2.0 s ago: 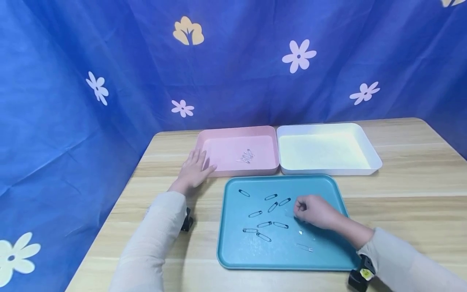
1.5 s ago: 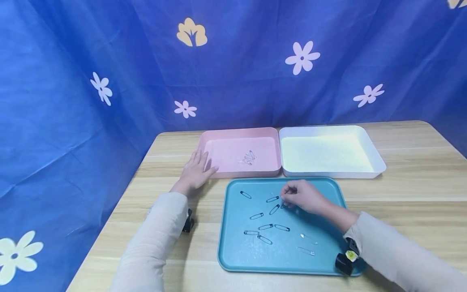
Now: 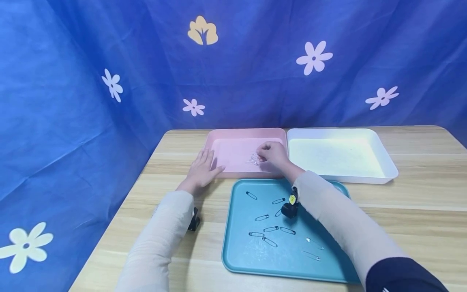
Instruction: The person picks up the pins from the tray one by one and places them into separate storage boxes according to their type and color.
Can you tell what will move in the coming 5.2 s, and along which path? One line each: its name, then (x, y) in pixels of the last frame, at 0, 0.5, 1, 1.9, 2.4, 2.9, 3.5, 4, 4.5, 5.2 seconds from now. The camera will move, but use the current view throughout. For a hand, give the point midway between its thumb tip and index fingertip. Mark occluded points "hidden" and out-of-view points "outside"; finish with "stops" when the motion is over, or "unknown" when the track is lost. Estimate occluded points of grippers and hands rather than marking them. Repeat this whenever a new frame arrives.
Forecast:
right hand: (245, 151) (244, 152) (242, 155) (246, 152) (251, 157) (257, 168) (268, 182) (278, 193) (288, 205) (299, 221)

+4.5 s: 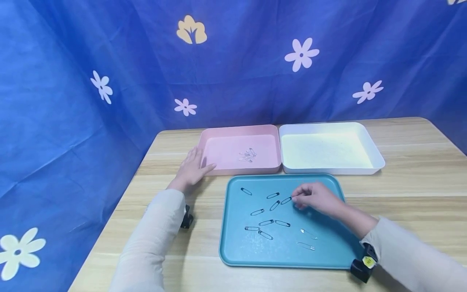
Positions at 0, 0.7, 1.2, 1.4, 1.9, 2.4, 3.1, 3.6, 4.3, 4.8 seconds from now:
silver safety pin: (309, 234) (309, 234) (309, 234) (309, 234) (306, 234) (306, 233) (285, 199) (265, 165) (252, 151) (250, 150)
right hand: (281, 199) (292, 214) (297, 224) (297, 229) (299, 236) (297, 233) (273, 200) (255, 168) (243, 153) (241, 152)

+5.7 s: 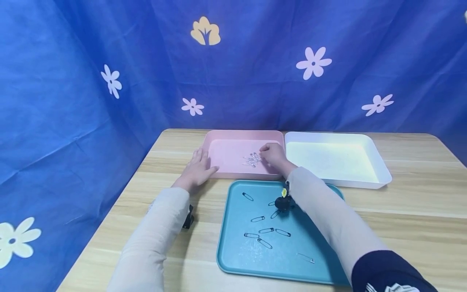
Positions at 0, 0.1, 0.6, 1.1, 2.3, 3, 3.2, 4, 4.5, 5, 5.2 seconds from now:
silver safety pin: (306, 258) (306, 258) (306, 258) (306, 258) (306, 258) (307, 257) (307, 257) (302, 243) (283, 199) (269, 163) (263, 156)
right hand: (248, 153) (248, 153) (255, 159) (264, 174) (294, 239) (301, 263) (302, 263) (295, 244) (275, 199) (262, 164) (255, 156)

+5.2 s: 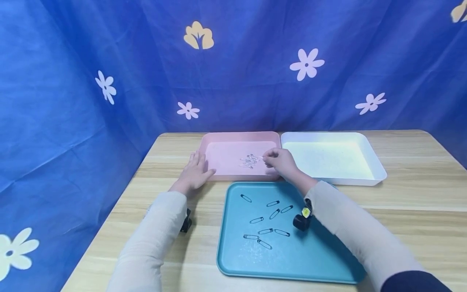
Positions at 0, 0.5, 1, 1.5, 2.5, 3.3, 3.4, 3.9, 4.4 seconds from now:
silver safety pin: (259, 157) (250, 155) (245, 157) (247, 157) hidden hidden hidden hidden hidden
right hand: (252, 158) (243, 156) (238, 157) (241, 155) (257, 151) (289, 153) (294, 153) (319, 156) (343, 158)

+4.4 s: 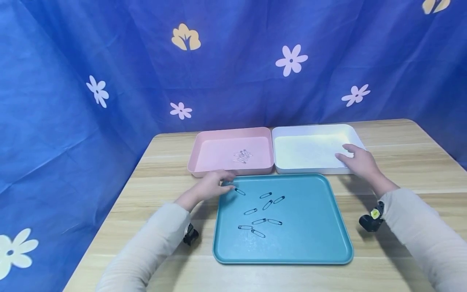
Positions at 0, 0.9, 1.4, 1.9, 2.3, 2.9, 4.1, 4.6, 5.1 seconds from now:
black safety pin: (240, 191) (240, 193) (240, 193) (243, 193) (260, 180) (279, 160) hidden (302, 160) (302, 161)
left hand: (223, 183) (229, 191) (226, 193) (229, 194) (246, 180) (266, 162) unknown
right hand: (329, 149) (337, 154) stops

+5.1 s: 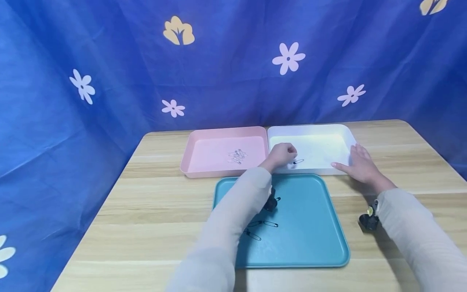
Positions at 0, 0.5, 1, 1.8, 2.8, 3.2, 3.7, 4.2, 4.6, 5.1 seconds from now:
black safety pin: (260, 197) (260, 197) (260, 197) (262, 196) (269, 189) (283, 170) (291, 156) (296, 153) (297, 156) (297, 158)
left hand: (285, 154) (272, 158) (259, 173) (248, 197) (254, 190) (268, 171) (278, 158) (280, 155) stops

